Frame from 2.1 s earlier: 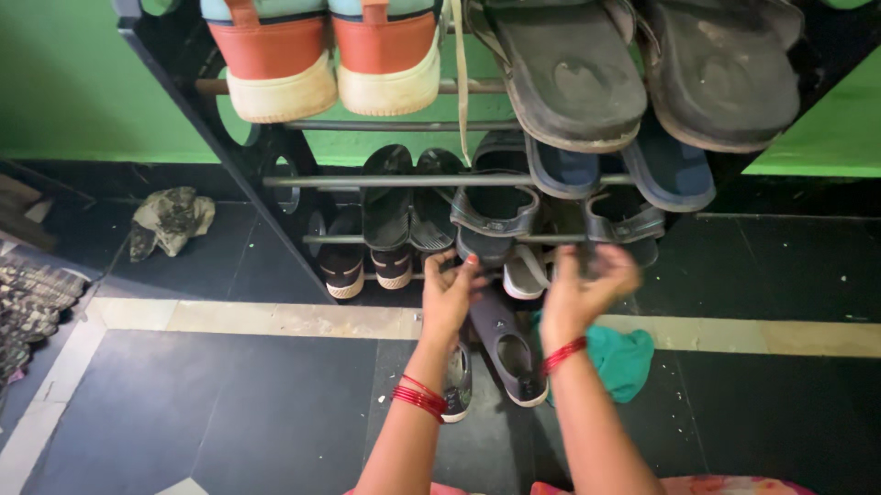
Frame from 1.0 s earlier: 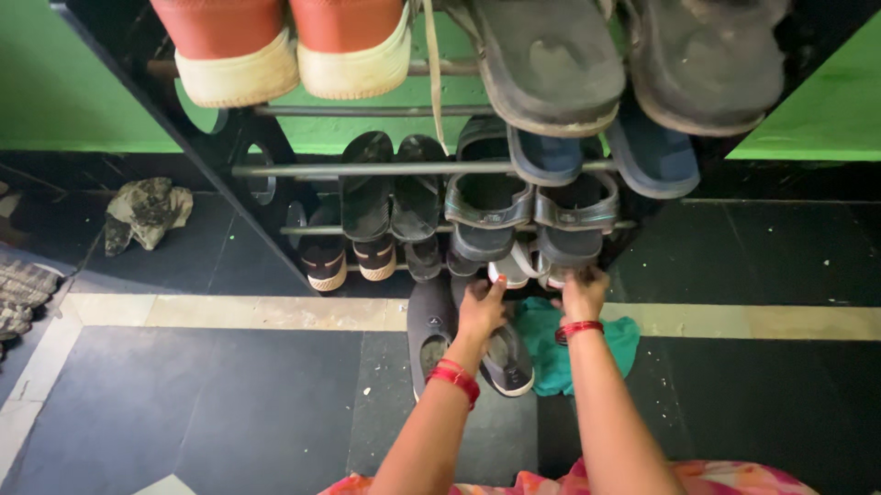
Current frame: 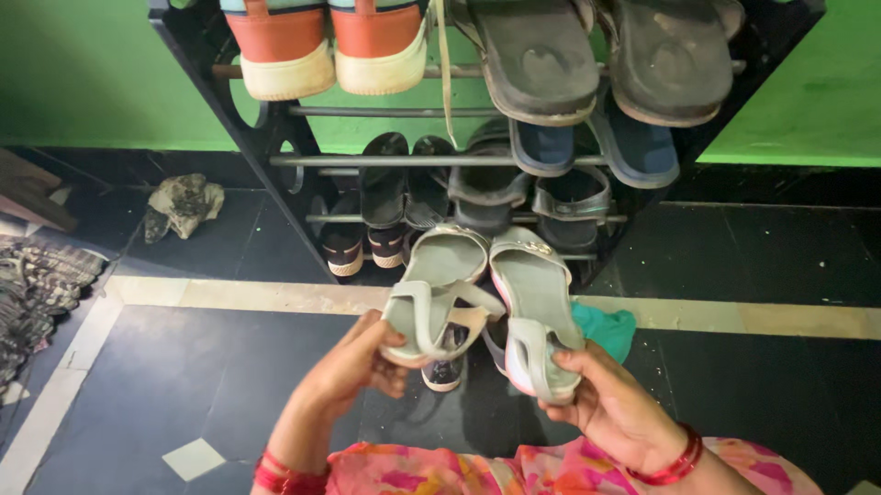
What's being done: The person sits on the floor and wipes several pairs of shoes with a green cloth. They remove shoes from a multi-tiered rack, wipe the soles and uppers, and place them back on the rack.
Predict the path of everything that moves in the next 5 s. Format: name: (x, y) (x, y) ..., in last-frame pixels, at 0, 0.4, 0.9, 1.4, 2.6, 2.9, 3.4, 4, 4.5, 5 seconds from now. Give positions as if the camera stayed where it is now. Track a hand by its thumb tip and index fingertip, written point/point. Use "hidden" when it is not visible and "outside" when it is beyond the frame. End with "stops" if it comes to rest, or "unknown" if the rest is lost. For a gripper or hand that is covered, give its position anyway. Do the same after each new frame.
light grey strappy sandal: (434, 293) (316, 212) (309, 152) (300, 148) stops
light grey strappy sandal: (537, 313) (458, 235) (394, 146) (406, 141) stops
black sandal with ankle strap: (486, 186) hidden hidden hidden (485, 171) (489, 208) stops
navy blue slipper: (542, 146) (542, 146) (542, 146) (542, 146) (542, 146) (542, 146) (542, 146) (502, 143) stops
navy blue slipper: (637, 151) (637, 151) (637, 151) (637, 151) (637, 151) (637, 151) (637, 151) (637, 151) (618, 141) (567, 142)
left hand: (394, 331)/(404, 330) (259, 278)/(282, 253) (291, 184)/(295, 181) (254, 197)/(273, 192) (417, 203)/(375, 180) (431, 229)/(408, 202) (436, 201)/(407, 168) (419, 195)/(406, 154) (425, 201)/(397, 151) (425, 201)/(388, 147)
right hand: (568, 355)/(548, 344) (514, 302)/(498, 264) (396, 156)/(383, 160) (441, 171)/(425, 180) (466, 188)/(501, 170) (470, 257)/(501, 232) (513, 164)/(559, 127) (480, 169)/(507, 143) (606, 181)/(622, 131) (531, 185)/(543, 140)

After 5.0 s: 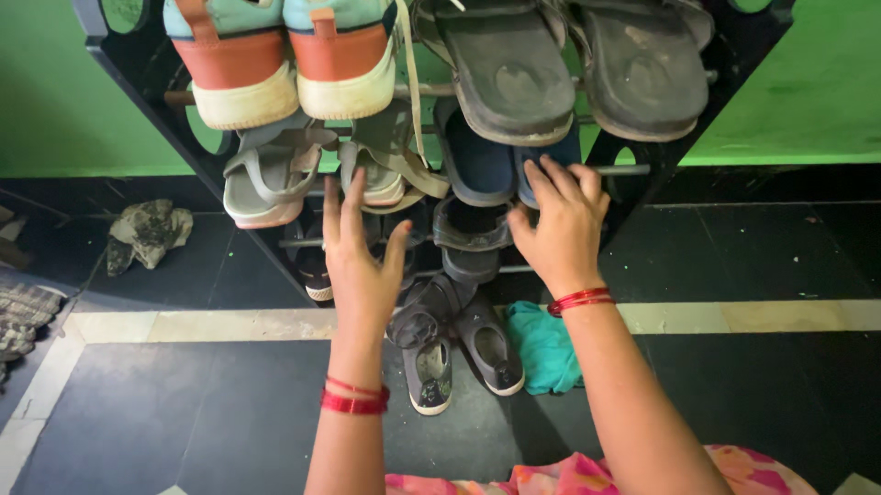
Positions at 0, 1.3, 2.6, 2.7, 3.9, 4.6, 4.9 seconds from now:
small black sandal: (428, 309) (428, 309) (445, 315) (445, 316) (456, 289) stops
grey slip-on shoe with white sole: (489, 345) (489, 345) (489, 345) (489, 345) (489, 345) (518, 344) (542, 340)
left hand: (405, 230)/(362, 177) (417, 296)/(414, 263) (425, 320)/(423, 306) (432, 307)/(426, 303) (430, 323)/(420, 304) (447, 314)/(442, 296) (480, 329)/(465, 303)
right hand: (515, 208)/(525, 162) (435, 268)/(448, 232) (469, 317)/(489, 307) (471, 319)/(476, 313) (573, 365)/(573, 338) (554, 325)/(554, 327) (550, 317)/(549, 321)

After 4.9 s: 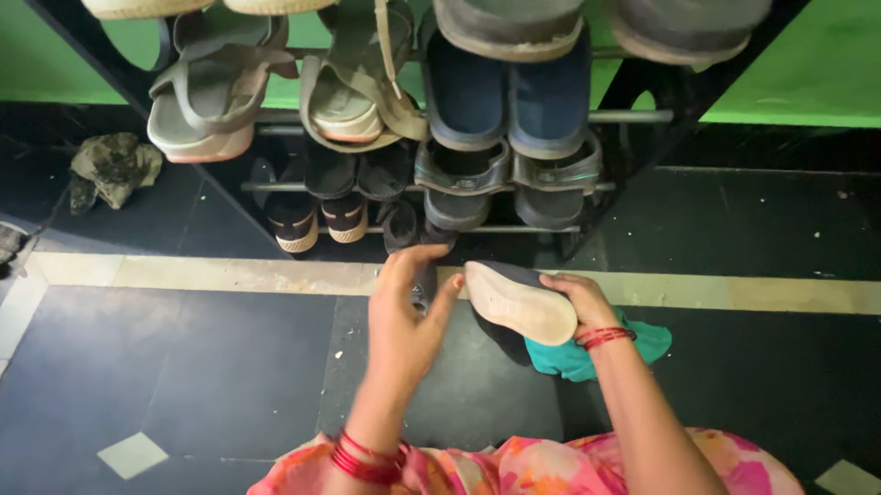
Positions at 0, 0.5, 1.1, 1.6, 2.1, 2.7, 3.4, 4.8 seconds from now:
grey slip-on shoe with white sole: (520, 301) (514, 293) (521, 314) (521, 310) (547, 291) (530, 296) (526, 264) (520, 263)
green cloth: (592, 351) (597, 329) (520, 291) (520, 291) (538, 324) (548, 366) (518, 317) (499, 300)
left hand: (454, 286)/(437, 255) (502, 316)/(477, 292) (521, 360)/(492, 304) (511, 357)/(491, 304) (527, 334)/(510, 305) (476, 303)/(499, 307) (454, 282)/(484, 291) (457, 284)/(478, 287)
right hand: (542, 275)/(542, 278) (545, 350)/(541, 306) (522, 297)/(505, 279) (526, 294)/(512, 271) (549, 283)/(543, 278) (527, 336)/(524, 332) (485, 352)/(481, 307) (487, 337)/(475, 291)

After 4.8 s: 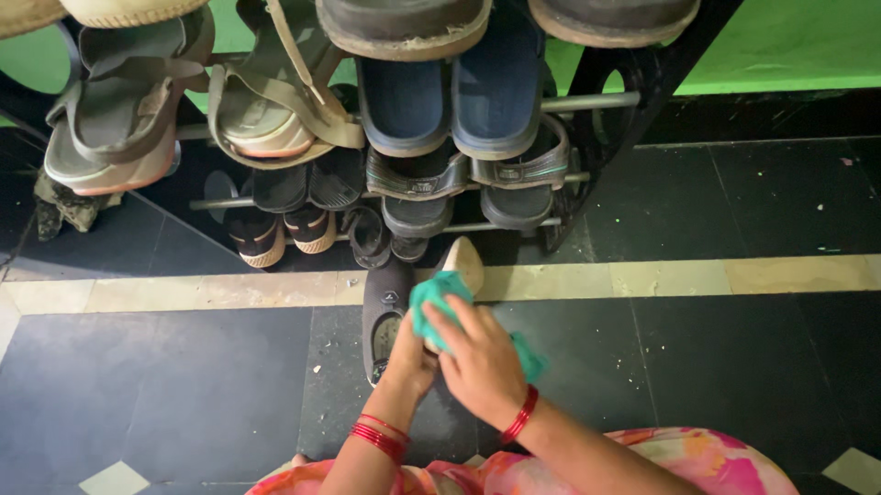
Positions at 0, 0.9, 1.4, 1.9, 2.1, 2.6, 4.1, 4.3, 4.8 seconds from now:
grey slip-on shoe with white sole: (456, 282) (455, 300) (469, 291) (473, 313) (485, 298) (454, 312) (447, 313) (459, 307) (483, 301)
green cloth: (454, 313) (490, 345) (468, 350) (523, 333) (500, 340) (496, 362) (525, 354) (542, 345) (542, 345)
left hand: (423, 292)/(447, 293) (424, 293)/(452, 295) (447, 305)/(459, 307) (472, 362)/(442, 287) (442, 363)/(419, 296) (449, 336)/(430, 286) (465, 315)/(435, 293) (467, 341)/(441, 288) (432, 295)/(387, 245)
right hand: (449, 350)/(432, 303) (470, 338)/(480, 294) (468, 333)/(443, 307) (520, 292)/(511, 279) (464, 336)/(456, 323) (483, 326)/(461, 308) (524, 341)/(517, 311) (530, 330)/(530, 238) (518, 323)/(507, 279)

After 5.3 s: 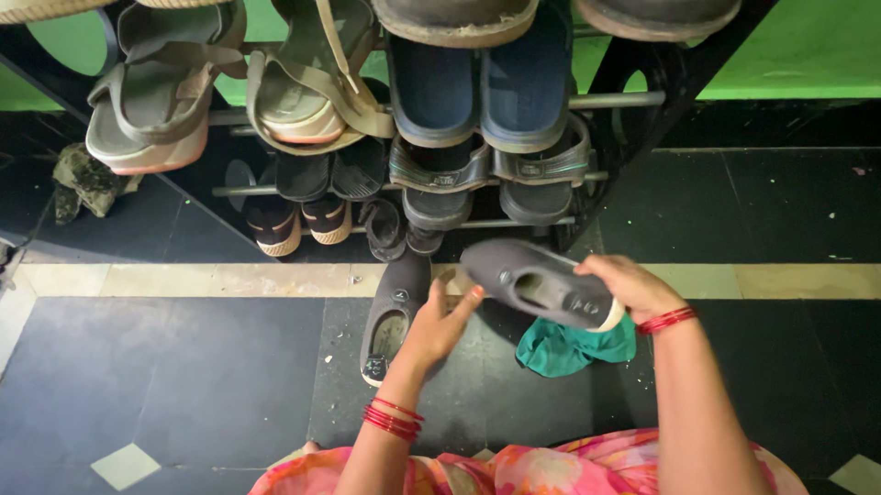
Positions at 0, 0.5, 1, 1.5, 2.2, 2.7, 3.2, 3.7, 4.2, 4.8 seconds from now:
grey slip-on shoe with white sole: (540, 285) (552, 242) (552, 233) (540, 234) stops
grey slip-on shoe with white sole: (392, 320) (392, 320) (392, 320) (400, 305) (471, 346) (478, 319) (459, 308) (469, 320) (473, 329) (448, 333)
green cloth: (571, 344) (571, 344) (571, 344) (557, 333) (488, 324) (481, 391) (483, 371) (556, 310) (533, 288) (570, 326)
left hand: (479, 290)/(451, 271) (497, 315)/(477, 282) (486, 309)/(468, 278) (425, 310)/(389, 316) (456, 286)/(475, 293) (447, 276)/(479, 280) (467, 281)/(450, 284) (426, 273)/(471, 273) (418, 270)/(474, 269) (391, 272)/(470, 275)
right hand: (586, 265)/(576, 276) (577, 234)/(565, 236) (577, 239)/(577, 243) (554, 299)/(580, 277) (485, 316)/(482, 291) (506, 285)/(475, 292) (462, 309)/(463, 291) (552, 241)/(560, 270) (550, 263)/(529, 243) (569, 259)/(584, 264)

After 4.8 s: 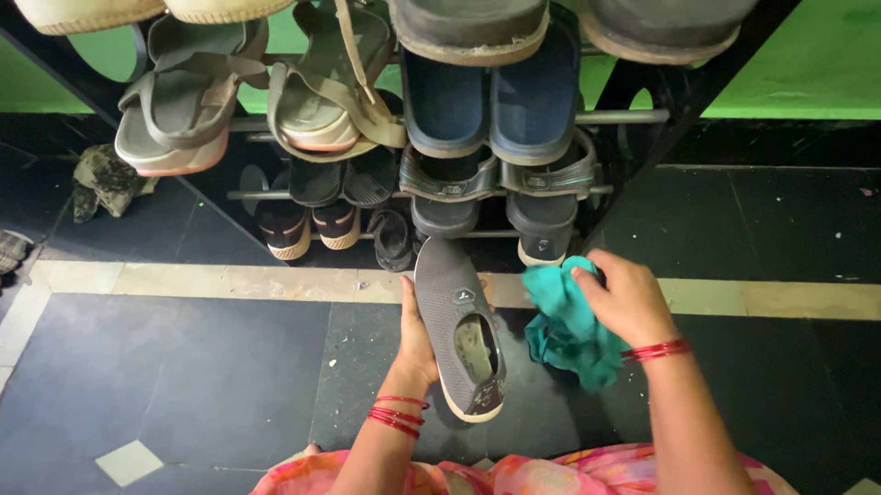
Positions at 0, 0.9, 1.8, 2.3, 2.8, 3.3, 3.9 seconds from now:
grey slip-on shoe with white sole: (458, 327) (440, 304) (450, 310) (474, 322) (481, 306) (478, 292) (483, 294)
green cloth: (571, 323) (541, 335) (542, 335) (538, 346) (539, 340) stops
left hand: (400, 278)/(476, 283) (385, 282)/(437, 265) (408, 278)/(447, 275) (463, 302)/(466, 295) (469, 314)/(458, 308) (461, 305)/(454, 302) (461, 299)/(455, 294)
right hand: (573, 270)/(587, 275) (458, 364)/(493, 357) (465, 342)/(455, 325) (452, 407)/(451, 372) (453, 388)/(454, 350) (453, 372)/(455, 344) (451, 370)/(462, 350)

